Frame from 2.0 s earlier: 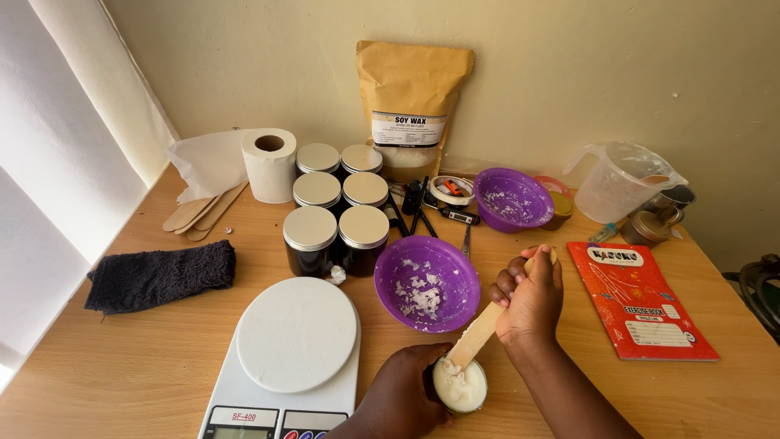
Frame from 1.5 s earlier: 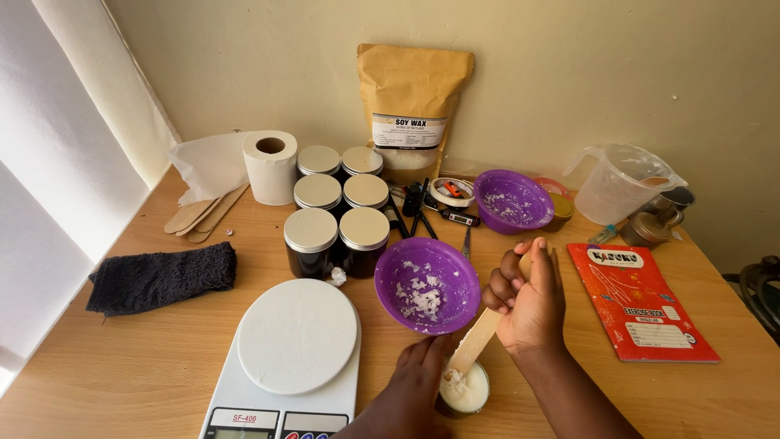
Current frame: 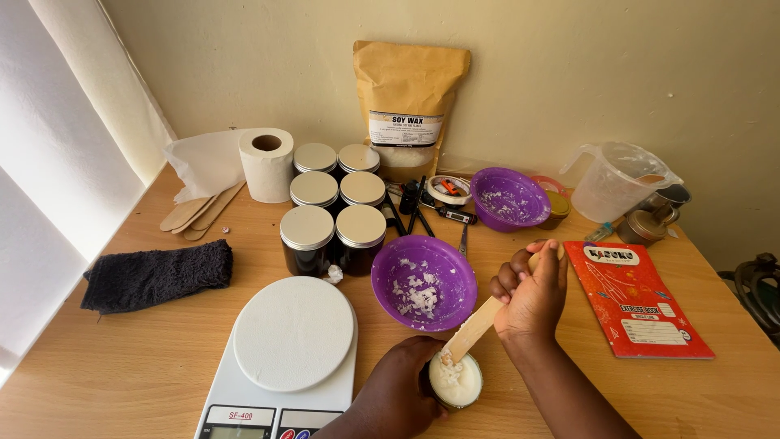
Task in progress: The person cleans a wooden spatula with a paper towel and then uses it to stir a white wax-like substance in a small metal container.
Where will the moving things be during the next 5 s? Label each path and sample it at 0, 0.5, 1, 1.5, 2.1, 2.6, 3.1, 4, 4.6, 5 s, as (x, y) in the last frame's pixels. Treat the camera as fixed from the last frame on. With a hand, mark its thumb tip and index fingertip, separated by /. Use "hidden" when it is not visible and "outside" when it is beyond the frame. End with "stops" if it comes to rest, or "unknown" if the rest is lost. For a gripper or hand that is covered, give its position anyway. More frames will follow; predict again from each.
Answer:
wooden spatula: (498, 305) (488, 309) (491, 307) (514, 304) (502, 302) (489, 307) (496, 306) (497, 306) (480, 313) (488, 310)
left hand: (446, 413)/(455, 353) (436, 416)/(461, 346) (464, 434)/(450, 347) (460, 417)/(439, 356) (451, 419)/(453, 359) (439, 421)/(459, 360) (447, 430)/(444, 333) (447, 427)/(447, 360) (438, 429)/(454, 363) (443, 427)/(456, 348)
right hand: (552, 242)/(533, 254) (534, 241)/(518, 255) (540, 240)/(523, 255) (571, 241)/(547, 258) (564, 242)/(540, 256) (538, 244)/(519, 258) (547, 239)/(526, 254) (547, 244)/(528, 258) (525, 247)/(508, 261) (531, 239)/(513, 256)

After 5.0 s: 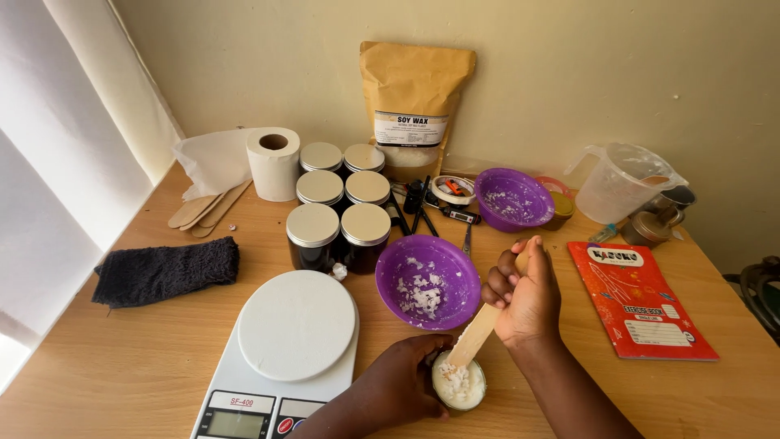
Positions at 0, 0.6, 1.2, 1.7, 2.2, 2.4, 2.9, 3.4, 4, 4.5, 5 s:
wooden spatula: (492, 307) (508, 302) (517, 298) (520, 300) (525, 254) (520, 256) (526, 268) (530, 264) (524, 268) (522, 266) (533, 264)
small jar of white wax: (458, 383) (458, 382) (458, 382) (461, 380) (421, 233) (415, 230) (427, 232) (438, 230) (440, 229) (446, 231) (440, 232)
left hand: (447, 422)/(460, 345) (436, 408)/(431, 355) (432, 316)/(449, 266) (464, 398)/(455, 354) (411, 260)/(421, 203) (390, 254)/(416, 199) (402, 252)/(433, 209) (402, 258)/(445, 218) (401, 258)/(447, 221) (413, 257)/(453, 227) (406, 256)/(443, 222)
right hand: (536, 238)/(517, 254) (559, 232)/(535, 250) (574, 233)/(544, 247) (567, 242)/(546, 257) (532, 254)/(515, 255) (526, 255)/(512, 256) (523, 263)/(515, 270) (526, 256)/(520, 258) (518, 257)/(514, 260) (516, 255)/(511, 254) (529, 254)/(525, 256)

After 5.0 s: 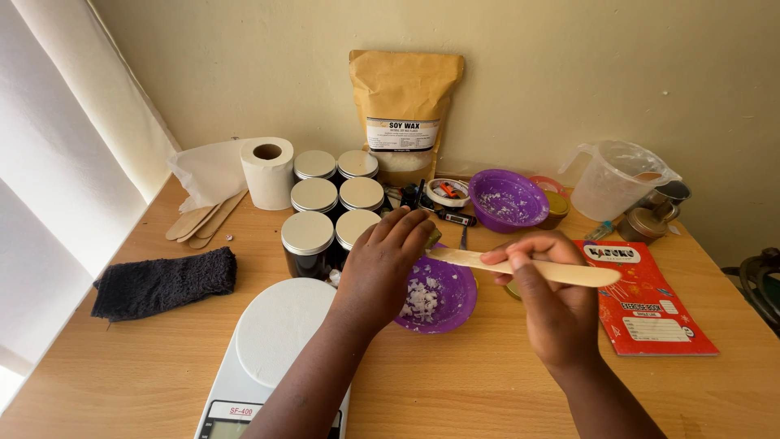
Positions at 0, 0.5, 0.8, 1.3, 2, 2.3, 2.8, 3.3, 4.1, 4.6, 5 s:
wooden spatula: (520, 266) (547, 275) (488, 309) (496, 304) (516, 313) (517, 311) (513, 307) (502, 310) (486, 316) (514, 306) (515, 308)
small jar of white wax: (430, 237) (462, 355) (453, 387) (444, 380) (446, 381) (446, 380) (447, 378) (448, 378) (453, 389) stops
left hand: (398, 262)/(433, 226) (465, 390)/(456, 330) (466, 419)/(444, 370) (462, 418)/(427, 362) (460, 411)/(432, 366) (456, 414)/(436, 362) (455, 419)/(439, 354) (453, 418)/(449, 356) (453, 429)/(456, 357) (454, 425)/(440, 355) (454, 423)/(438, 363)
right hand: (517, 257)/(513, 258) (583, 229)/(558, 238) (467, 274)/(467, 275) (541, 245)/(509, 257) (569, 249)/(539, 270) (570, 245)/(543, 264) (569, 239)/(541, 260) (553, 240)/(531, 259) (527, 246)/(509, 265) (561, 234)/(539, 256) (565, 239)/(539, 263)

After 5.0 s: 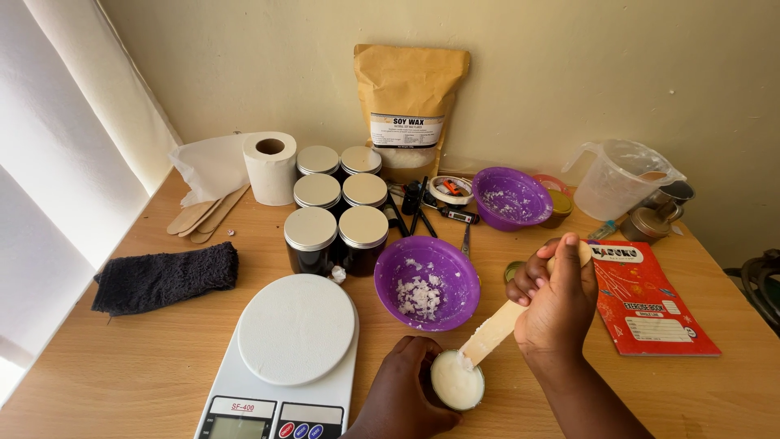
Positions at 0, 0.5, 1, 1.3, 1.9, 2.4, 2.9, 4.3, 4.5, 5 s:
wooden spatula: (522, 305) (512, 305) (504, 305) (497, 308) (489, 311) (516, 306) (503, 305) (485, 318) (489, 313) (513, 303)
left hand: (458, 420)/(442, 360) (457, 420)/(445, 357) (456, 421)/(445, 357) (455, 424)/(448, 357) (443, 414)/(455, 340) (457, 424)/(447, 362) (454, 427)/(452, 359) (447, 429)/(462, 364) (439, 419)/(457, 329) (447, 431)/(447, 344)
right hand: (573, 236)/(546, 260) (563, 233)/(538, 256) (553, 235)/(531, 256) (544, 239)/(524, 259) (529, 237)/(514, 260) (567, 232)/(542, 259) (545, 234)/(527, 259) (518, 246)/(506, 268) (522, 239)/(511, 262) (559, 229)/(538, 256)

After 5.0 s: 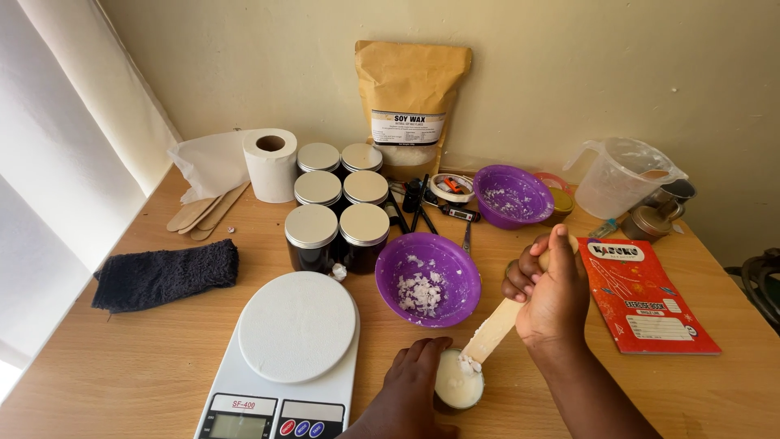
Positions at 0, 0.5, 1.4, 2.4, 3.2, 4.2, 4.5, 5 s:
wooden spatula: (516, 301) (507, 302) (492, 311) (518, 305) (495, 307) (520, 300) (550, 245) (543, 244)
small jar of white wax: (458, 380) (455, 380) (456, 382) (456, 379) (460, 386) (467, 379) (445, 282) (419, 239)
left hand: (448, 428)/(449, 342) (456, 428)/(451, 355) (455, 431)/(456, 357) (461, 420)/(443, 358) (452, 428)/(467, 359) (470, 417)/(472, 352) (449, 294)/(457, 260) (391, 270)/(430, 224)
right hand: (562, 227)/(541, 254) (549, 232)/(530, 257) (529, 239)/(515, 263) (570, 232)/(543, 261) (534, 237)/(518, 260) (580, 224)/(560, 249) (623, 212)/(572, 213) (581, 233)/(562, 245)

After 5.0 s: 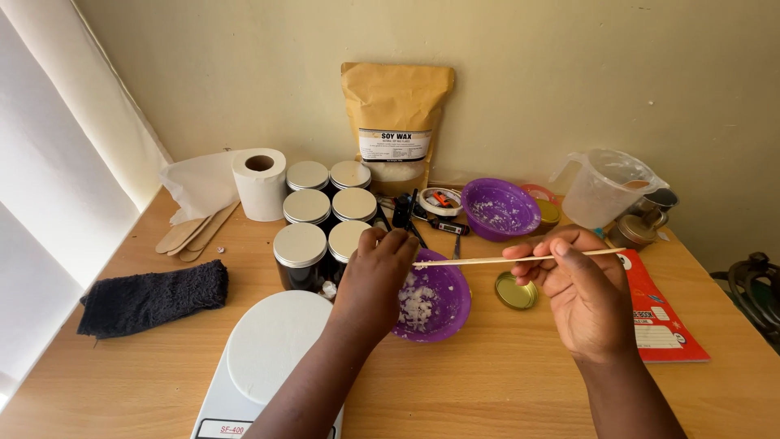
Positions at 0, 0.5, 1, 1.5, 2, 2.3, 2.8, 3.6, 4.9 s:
wooden spatula: (522, 259) (510, 255) (505, 262) (506, 273) (601, 271) (543, 296) (520, 304) (546, 296) (538, 298)
small jar of white wax: (405, 255) (412, 259) (410, 250) (395, 245) (448, 390) (428, 390) (443, 431) outside outside
left hand: (377, 287)/(414, 240) (389, 271)/(414, 230) (384, 265)/(412, 225) (380, 264)/(391, 217) (452, 432)/(443, 364) (430, 433)/(422, 362) outside/(448, 393) (443, 399)/(454, 402) outside/(454, 397)
right hand: (557, 247)/(540, 259) (541, 252)/(525, 256) (527, 265)/(515, 270) (517, 264)/(506, 274) (685, 225)/(627, 239) (615, 234)/(578, 240) (571, 236)/(539, 245) (603, 231)/(574, 238) (591, 222)/(575, 229)

